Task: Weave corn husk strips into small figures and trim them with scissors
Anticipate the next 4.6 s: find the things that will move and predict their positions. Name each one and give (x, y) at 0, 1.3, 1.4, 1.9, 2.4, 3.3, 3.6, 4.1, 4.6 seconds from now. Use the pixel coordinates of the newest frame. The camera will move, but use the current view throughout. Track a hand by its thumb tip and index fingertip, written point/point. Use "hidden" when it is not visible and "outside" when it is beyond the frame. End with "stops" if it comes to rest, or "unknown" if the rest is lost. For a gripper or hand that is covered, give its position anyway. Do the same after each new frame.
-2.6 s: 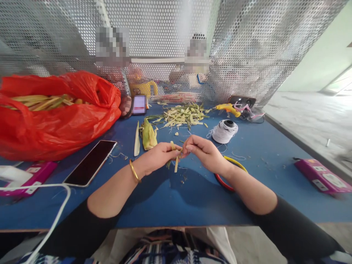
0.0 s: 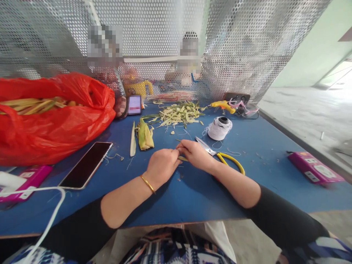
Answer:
small woven corn husk figure: (181, 158) (175, 163) (175, 164) (176, 164) (178, 163) (178, 161) (178, 161) (177, 159) (177, 158)
left hand: (177, 160)/(176, 160) (179, 152)/(175, 156) (180, 157)/(177, 156) (183, 156)/(178, 157) (181, 155)/(178, 156) (180, 157)/(176, 154) (175, 154)/(176, 154) (174, 151)/(178, 153) (175, 149)/(178, 151)
right hand: (179, 149)/(178, 153) (177, 154)/(180, 160) (178, 154)/(180, 159) (177, 148)/(173, 146) (180, 155)/(178, 155) (183, 149)/(174, 144) (181, 154)/(174, 152) (179, 155)/(174, 149) (180, 152)/(176, 147)

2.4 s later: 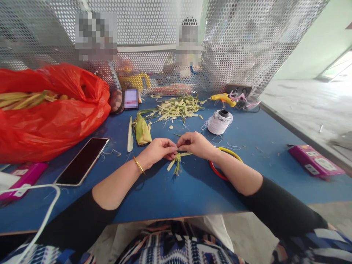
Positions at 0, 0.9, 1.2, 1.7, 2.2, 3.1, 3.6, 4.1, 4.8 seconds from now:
small woven corn husk figure: (178, 158) (177, 156) (177, 156) (176, 154) (176, 153) (177, 152) (174, 149) (174, 151) (176, 152)
left hand: (180, 150)/(177, 151) (180, 152)/(175, 149) (174, 149)/(175, 149) (173, 146)/(177, 147) (174, 144)/(177, 146) (170, 144)/(172, 146) (169, 143)/(171, 146) (170, 141)/(169, 145) (173, 140)/(170, 146)
right hand: (179, 150)/(177, 149) (182, 144)/(173, 139) (180, 149)/(173, 146) (178, 150)/(173, 144) (179, 146)/(175, 142) (188, 149)/(182, 153) (177, 144)/(181, 146) (174, 146)/(177, 149) (181, 147)/(179, 151)

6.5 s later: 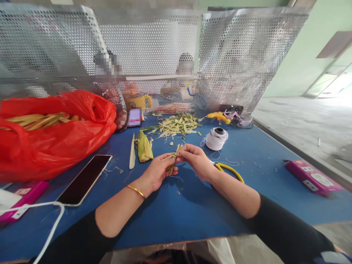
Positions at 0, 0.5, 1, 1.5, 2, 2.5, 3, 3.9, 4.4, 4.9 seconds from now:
small woven corn husk figure: (174, 158) (174, 155) (175, 158) (171, 145) (168, 138) (160, 130) (167, 134) (168, 136) (169, 136) (164, 130)
scissors with red and yellow handles: (217, 166) (217, 166) (217, 166) (211, 165) (211, 166) (190, 148) (189, 154) (189, 154) (189, 155) (194, 149)
left hand: (181, 158)/(180, 156) (180, 156)/(176, 160) (178, 157)/(177, 161) (175, 144)/(173, 147) (169, 136)/(168, 136) (163, 127)/(161, 131) (170, 134)/(169, 137) (171, 134)/(172, 137) (172, 133)/(172, 137) (169, 131)/(167, 130)
right hand: (178, 151)/(181, 155) (179, 151)/(182, 154) (184, 146)/(186, 149) (227, 182)/(216, 175) (226, 178)/(214, 162) (182, 157)/(183, 146) (182, 160)/(180, 155) (181, 155)/(189, 164) (182, 157)/(185, 164) (188, 155)/(188, 143)

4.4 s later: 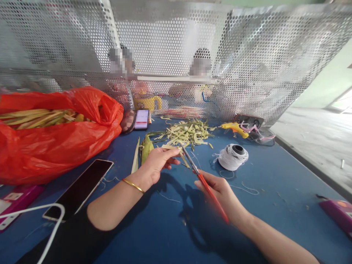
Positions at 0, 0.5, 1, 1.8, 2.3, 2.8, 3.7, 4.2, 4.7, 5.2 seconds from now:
small woven corn husk figure: (178, 151) (173, 144) (171, 144) (172, 145) (173, 147) (174, 147) (176, 144) stops
scissors with red and yellow handles: (200, 176) (207, 169) (204, 171) (205, 171) (206, 172) (208, 172) (209, 174) stops
left hand: (183, 149)/(182, 153) (179, 146)/(177, 144) (175, 146)/(176, 141) (176, 148)/(176, 145) (175, 149)/(172, 143) (177, 150)/(173, 143) (178, 145)/(172, 139) (182, 146)/(175, 140) stops
right hand: (192, 182)/(195, 189) (200, 179)/(200, 161) (203, 178)/(201, 161) (204, 178)/(201, 161) (205, 178)/(202, 163) (207, 177)/(203, 166) (202, 186)/(195, 179) (206, 183)/(195, 182) (204, 183)/(193, 183) (199, 187)/(197, 192)

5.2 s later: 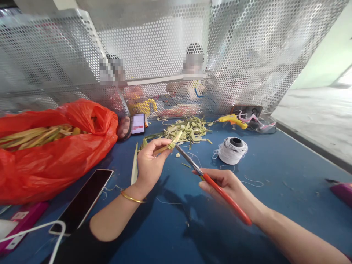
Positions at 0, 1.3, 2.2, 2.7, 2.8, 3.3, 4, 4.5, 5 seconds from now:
small woven corn husk figure: (172, 145) (163, 141) (170, 152) (170, 152) (170, 152) (172, 146) (192, 169) (198, 168) (184, 213)
scissors with red and yellow handles: (202, 175) (207, 173) (207, 174) (208, 174) (208, 174) (210, 166) (208, 172) (214, 165) (215, 163)
left hand: (173, 148)/(170, 143) (162, 140)/(161, 139) (170, 147)/(172, 147) (170, 146)/(170, 147) (170, 146)/(170, 146) (169, 145)/(172, 139) (198, 172)/(190, 164) (194, 164)/(197, 156) (194, 174)/(194, 171)
right hand: (194, 188)/(196, 192) (196, 186)/(197, 172) (199, 184)/(197, 174) (197, 186)/(198, 175) (197, 185)/(200, 179) (202, 178)/(198, 166) (196, 182)/(200, 170) (206, 175)/(204, 172) (206, 168)/(204, 160)

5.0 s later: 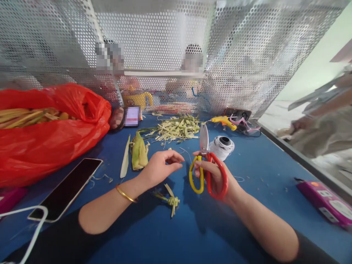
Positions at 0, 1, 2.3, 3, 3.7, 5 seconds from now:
small woven corn husk figure: (172, 200) (176, 204) (175, 150) (162, 134) (165, 138) (168, 142)
scissors with red and yellow handles: (205, 157) (196, 168) (210, 160) (198, 167) (201, 167) (185, 180)
left hand: (184, 166)/(185, 163) (171, 202)/(179, 209) (181, 149)/(178, 146) (165, 136)/(159, 133) (171, 141)/(164, 136) (173, 146)/(166, 139)
right hand: (196, 161)/(195, 154) (184, 177)/(187, 166) (197, 168)/(200, 153) (189, 183)/(191, 171) (191, 178)/(193, 171) (185, 170)/(183, 167)

